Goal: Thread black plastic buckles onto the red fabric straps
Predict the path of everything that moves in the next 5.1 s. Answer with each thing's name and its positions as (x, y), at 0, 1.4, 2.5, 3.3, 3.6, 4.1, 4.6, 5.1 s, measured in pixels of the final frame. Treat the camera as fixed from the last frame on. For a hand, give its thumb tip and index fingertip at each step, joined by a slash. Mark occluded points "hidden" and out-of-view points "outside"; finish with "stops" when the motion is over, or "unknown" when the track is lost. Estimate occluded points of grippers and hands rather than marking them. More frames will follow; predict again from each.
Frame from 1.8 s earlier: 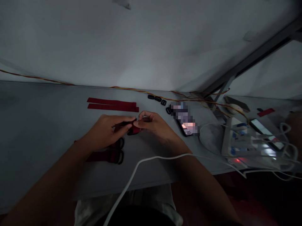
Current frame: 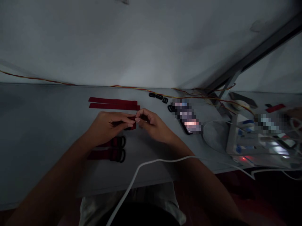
red fabric strap with black buckles: (131, 124) (128, 115) (128, 116) (130, 121) (130, 126) (131, 115) (125, 118) (126, 119)
left hand: (133, 123)/(135, 122) (127, 115)/(130, 112) (129, 118)/(131, 110) (128, 117)/(132, 117) (128, 117)/(132, 117) (130, 118)/(132, 112) (131, 124)/(134, 108) (133, 124)/(133, 113)
right hand: (134, 119)/(137, 121) (132, 115)/(132, 120) (132, 113)/(135, 115) (130, 117)/(128, 119) (129, 117)/(128, 118) (134, 113)/(132, 111) (129, 127)/(131, 112) (134, 120)/(132, 113)

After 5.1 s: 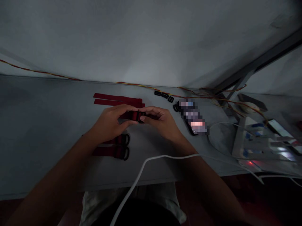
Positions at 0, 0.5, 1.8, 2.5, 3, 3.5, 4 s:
red fabric strap with black buckles: (131, 116) (131, 115) (131, 119) (120, 119) (118, 117) (116, 115) (118, 113)
left hand: (138, 122)/(138, 110) (136, 120)/(137, 110) (128, 117)/(129, 117) (124, 115)/(122, 113) (125, 117)/(124, 116) (121, 119)/(122, 109) (121, 116)/(124, 106)
right hand: (139, 118)/(138, 111) (142, 115)/(141, 109) (136, 121)/(139, 122) (189, 99)/(190, 98) (195, 99)/(194, 104) (194, 118)/(197, 109) (194, 122)/(197, 105)

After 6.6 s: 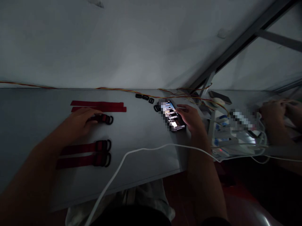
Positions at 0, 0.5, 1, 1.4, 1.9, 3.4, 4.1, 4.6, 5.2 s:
red fabric strap with black buckles: (98, 118) (98, 118) (99, 119) (99, 119) (99, 119) (99, 118) (99, 119) (103, 119) (97, 132)
left hand: (96, 120)/(102, 114) (96, 120)/(102, 113) (96, 120)/(102, 115) (96, 120)/(102, 115) (99, 121)/(103, 114) (100, 120)/(101, 114) (100, 120)/(102, 115) (104, 121)/(106, 115) (95, 122)/(105, 115)
right hand: (175, 110)/(175, 107) (175, 109)/(175, 107) (175, 110)/(175, 106) (178, 110)/(177, 107) (177, 112)/(176, 107) (176, 124)/(177, 109) (177, 116)/(179, 108) (134, 115)/(132, 111) (104, 130)/(105, 125)

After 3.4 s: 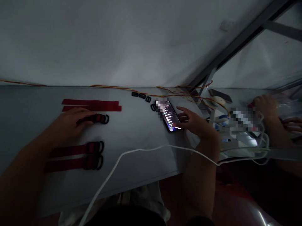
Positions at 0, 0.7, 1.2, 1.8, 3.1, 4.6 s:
red fabric strap with black buckles: (93, 118) (92, 118) (96, 119) (90, 132) (83, 134) (83, 134)
red fabric strap: (93, 109) (93, 109) (93, 109) (93, 109) (102, 115) (104, 113)
black plastic buckle: (142, 95) (142, 95) (142, 95) (142, 95) hidden (115, 114)
left hand: (92, 120)/(95, 113) (93, 120)/(95, 114) (97, 121)/(100, 114) (87, 122)/(98, 115) (109, 115)/(112, 115) (109, 113)/(110, 113)
right hand: (173, 124)/(175, 108) (175, 116)/(178, 107) (128, 115)/(126, 110) (96, 131)/(98, 125) (140, 100)/(139, 98) (111, 116)/(114, 113)

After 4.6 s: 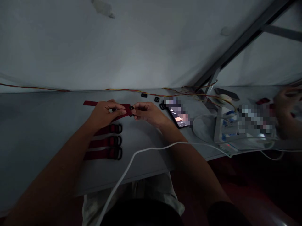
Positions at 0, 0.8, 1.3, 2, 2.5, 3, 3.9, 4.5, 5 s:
red fabric strap: (122, 110) (121, 114) (123, 113) (119, 118) (119, 118) (119, 118) (119, 118) (112, 119) (118, 111)
black plastic buckle: (131, 111) (127, 114) (130, 113) (140, 118) (140, 118) (140, 118) (140, 118) hidden hidden
black plastic buckle: (157, 99) (157, 99) (157, 99) (150, 100) (146, 101) (145, 103) (148, 110) (108, 104) (104, 103)
left hand: (126, 111)/(126, 111) (126, 114)/(124, 114) (126, 111)/(122, 111) (122, 111)/(120, 113) (119, 103)/(116, 106) (112, 108)/(108, 111) (113, 110)/(111, 113) (112, 104)/(111, 101) (108, 104)/(108, 99)
right hand: (131, 112)/(131, 111) (129, 115)/(129, 114) (131, 114)/(133, 113) (154, 103)/(152, 103) (151, 104)/(148, 103) (144, 103)/(143, 102) (146, 108)/(148, 109) (117, 116)/(115, 113) (124, 117)/(121, 115)

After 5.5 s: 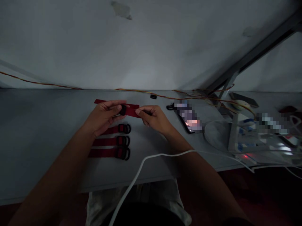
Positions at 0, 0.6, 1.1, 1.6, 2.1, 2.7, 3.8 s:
red fabric strap: (133, 110) (144, 117) (141, 115) (139, 116) (141, 115) (123, 117) (136, 117)
black plastic buckle: (123, 110) (131, 112) (132, 112) (132, 113) (133, 114) (135, 117) (135, 116)
left hand: (124, 106)/(125, 102) (134, 115)/(132, 107) (136, 114)/(133, 111) (134, 114)/(132, 111) (133, 114)/(130, 111) (116, 115)/(113, 113) (137, 119)/(137, 112)
right hand: (134, 110)/(136, 117) (131, 115)/(131, 113) (135, 114)/(134, 114) (133, 112)/(135, 113) (130, 113)/(134, 111) (133, 123)/(132, 114) (144, 111)/(144, 113)

